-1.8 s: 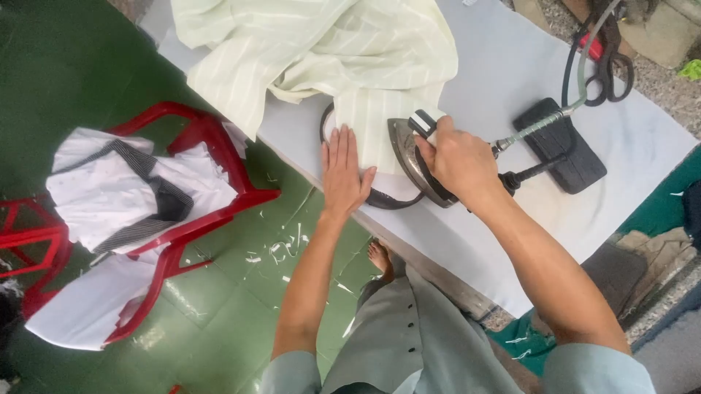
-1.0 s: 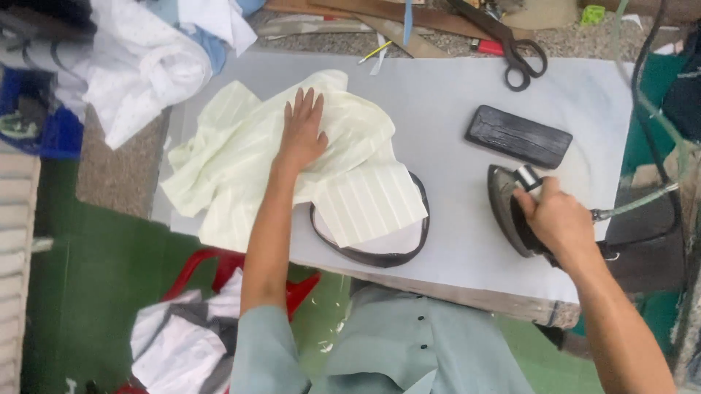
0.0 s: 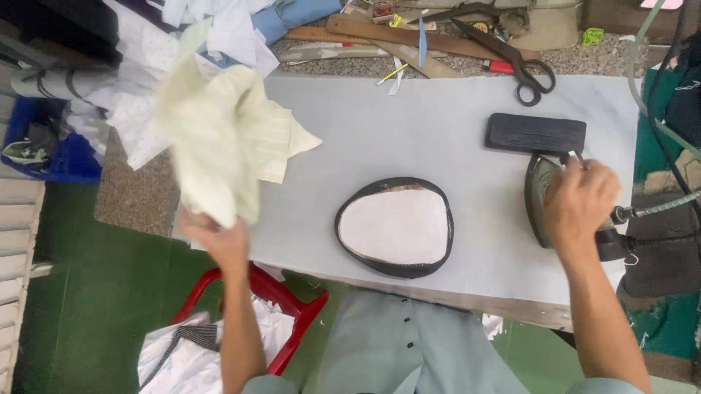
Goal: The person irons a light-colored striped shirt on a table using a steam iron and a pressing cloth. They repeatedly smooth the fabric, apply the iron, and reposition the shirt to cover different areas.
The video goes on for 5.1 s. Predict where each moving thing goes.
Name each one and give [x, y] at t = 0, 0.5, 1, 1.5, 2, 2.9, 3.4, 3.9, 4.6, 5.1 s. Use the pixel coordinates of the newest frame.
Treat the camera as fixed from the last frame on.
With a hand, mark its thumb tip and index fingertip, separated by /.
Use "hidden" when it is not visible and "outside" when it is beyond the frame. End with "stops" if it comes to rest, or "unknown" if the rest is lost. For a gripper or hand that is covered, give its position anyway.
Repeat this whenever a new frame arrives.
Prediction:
pale green striped shirt: [228, 134] [246, 163] [243, 171] [190, 143] [247, 67] [307, 192] [304, 205] [317, 278] [338, 89] [375, 153]
oval black and white pressing pad: [394, 227] [390, 225] [439, 122] [440, 108] [440, 108] [440, 108] [440, 108] [440, 108] hidden hidden
left hand: [244, 210]/[200, 209] [262, 198]/[243, 191] [252, 187]/[225, 186] [133, 156]/[95, 121] [208, 40]/[169, 37] [284, 254]/[290, 232] [276, 275]/[281, 241] [111, 245]/[136, 222] [165, 118]/[164, 105] [232, 198]/[228, 201]
right hand: [578, 168]/[575, 161] [416, 213]/[436, 219] [462, 153]/[475, 161] [589, 175]/[616, 161] [381, 188]/[423, 150] [370, 265]/[381, 249] [355, 272]/[359, 263] [515, 289]/[513, 275] [594, 181]/[587, 182] [488, 273]/[477, 257]

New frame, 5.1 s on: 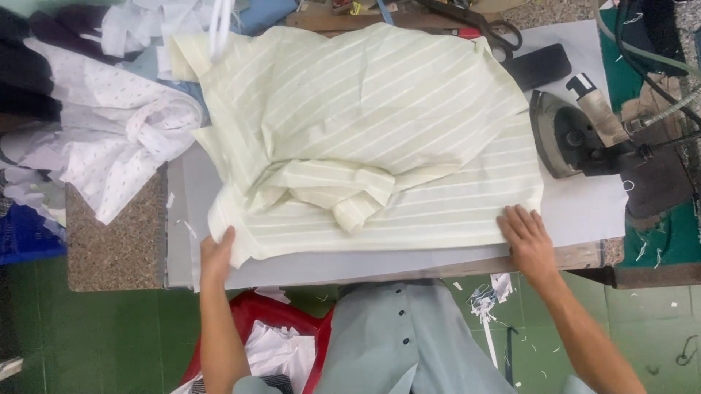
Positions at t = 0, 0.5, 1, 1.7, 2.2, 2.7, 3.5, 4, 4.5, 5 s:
pale green striped shirt: [372, 142] [362, 144] [365, 146] [367, 141] [369, 145] [359, 151] [363, 142] stops
left hand: [234, 225]/[228, 230] [332, 202]/[335, 190] [274, 181]/[252, 166] [282, 234]/[251, 217] [274, 260]/[251, 240] [240, 245]/[226, 252] [271, 197]/[259, 179] [246, 239]/[235, 228] [391, 201]/[388, 174] [378, 225]/[371, 198]
right hand: [510, 231]/[495, 219] [510, 179]/[504, 164] [461, 161]/[463, 144] [473, 209]/[494, 188] [492, 223]/[509, 201] [358, 264]/[359, 228] [290, 251]/[268, 230] [448, 218]/[459, 192] [434, 201]/[439, 176] [427, 219]/[427, 194]

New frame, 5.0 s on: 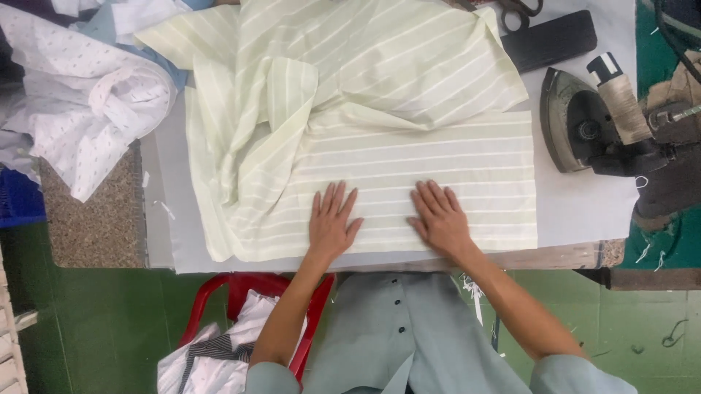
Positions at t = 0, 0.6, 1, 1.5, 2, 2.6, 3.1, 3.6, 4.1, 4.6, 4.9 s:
steam iron: [586, 124] [586, 124] [586, 124] [586, 124] [592, 124] [404, 208] [287, 257] [369, 257] [392, 254] [390, 252] [415, 247]
black rectangular pressing block: [550, 42] [562, 35] [552, 14] [419, 212] [493, 196] [498, 205] [498, 205] [498, 205] [498, 205] [505, 202] [488, 301]
left hand: [361, 217]/[355, 189] [358, 232]/[336, 209] [383, 216]/[365, 189] [412, 241]/[411, 208] [507, 224]/[497, 187] [305, 256]/[284, 237] [239, 268]/[232, 251] [253, 256]/[233, 249] [324, 288]/[321, 284] [533, 216]/[511, 190] [498, 321]/[493, 291]
right hand: [413, 213]/[415, 187] [524, 53]/[509, 28] [533, 73]/outside [494, 179]/[518, 157] [608, 102]/[627, 98] [394, 217]/[397, 188] [259, 276]/[270, 258] [342, 276]/[357, 255] [362, 273]/[379, 254] [365, 272]/[376, 253] [389, 268]/[399, 247]

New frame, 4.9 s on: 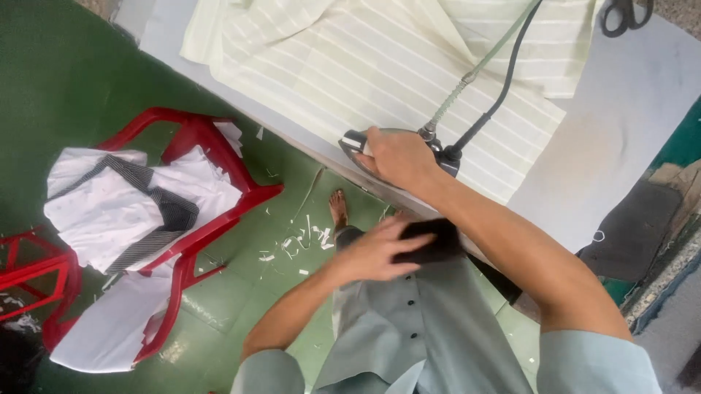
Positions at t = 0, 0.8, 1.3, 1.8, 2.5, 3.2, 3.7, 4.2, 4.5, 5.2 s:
steam iron: [392, 159] [509, 141] [545, 140] [532, 143] [493, 187] [523, 198] [405, 123] [432, 169] [460, 188] [485, 207]
black rectangular pressing block: [422, 243] [380, 60] [381, 58] [391, 66] [397, 70] [369, 127] [334, 116] [351, 132] stops
left hand: [420, 262]/[434, 233] [384, 82]/[399, 52] [388, 79]/[403, 46] [387, 87]/[411, 66] [386, 89]/[412, 74] [357, 140]/[383, 132] [321, 127]/[347, 124] [339, 145]/[365, 141] stops
right hand: [358, 159]/[379, 148] [533, 117]/[539, 143] [586, 114]/[580, 144] [573, 122]/[563, 150] [527, 178]/[522, 209] [555, 190]/[550, 219] [413, 114]/[411, 140] [468, 167]/[451, 186] [503, 191]/[485, 211] [533, 209]/[518, 235]

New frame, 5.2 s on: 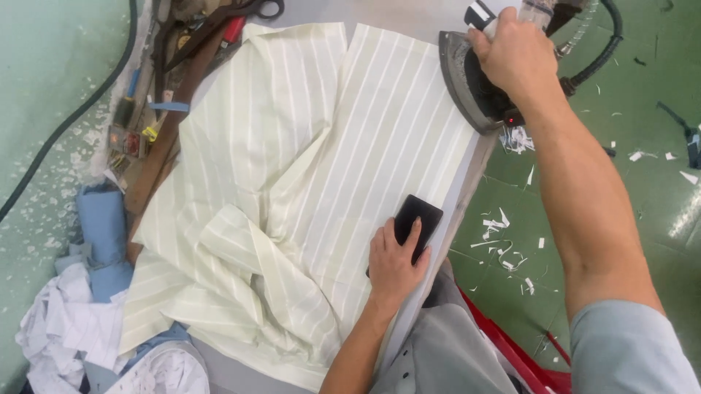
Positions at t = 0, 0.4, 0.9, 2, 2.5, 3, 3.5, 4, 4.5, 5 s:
pale green striped shirt: [296, 192] [296, 192] [296, 192] [296, 192] [296, 192] [296, 192] [296, 192] [296, 192] [301, 199] [274, 258]
steam iron: [480, 82] [511, 22] [375, 184] [385, 124] [388, 122] [417, 187] outside outside stops
black rectangular pressing block: [409, 233] [398, 226] [353, 302] [346, 248] [353, 307] [357, 313] [413, 178] [436, 137] [430, 128] [439, 60]
left hand: [427, 245]/[417, 220] [419, 242]/[408, 217] [376, 279]/[350, 279] [362, 224]/[336, 221] [364, 264]/[339, 269] [365, 275]/[341, 280] [426, 163]/[396, 151] [357, 285]/[339, 292] [319, 306]/[326, 303] unknown
right hand: [473, 27]/[504, 33] outside [362, 219]/[368, 192] [376, 135]/[363, 107] [371, 141]/[353, 114] [414, 226]/[413, 201] outside [453, 137]/[413, 142] [438, 119]/[399, 107] [418, 83]/[383, 38]

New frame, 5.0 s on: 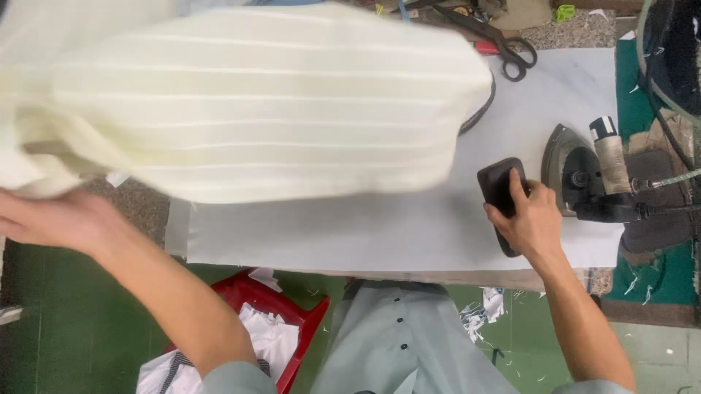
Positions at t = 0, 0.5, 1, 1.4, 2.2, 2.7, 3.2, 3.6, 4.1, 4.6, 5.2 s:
pale green striped shirt: [317, 146] [262, 142] [253, 137] [294, 74] [342, 159] [374, 63] [395, 115] [391, 120] [380, 103] [378, 117] [397, 139]
oval black and white pressing pad: [478, 107] [478, 107] [416, 106] [395, 200] stops
black rectangular pressing block: [507, 205] [509, 160] stops
right hand: [488, 208]/[512, 169] [467, 136]/[492, 115] [425, 123]/[433, 136] [427, 213]/[453, 191] [430, 203]/[415, 193] [503, 68]/[491, 69] [443, 194]/[466, 186] [455, 160]/[473, 154] [458, 146]/[466, 134] [450, 171]/[451, 168] [496, 215]/[502, 205]

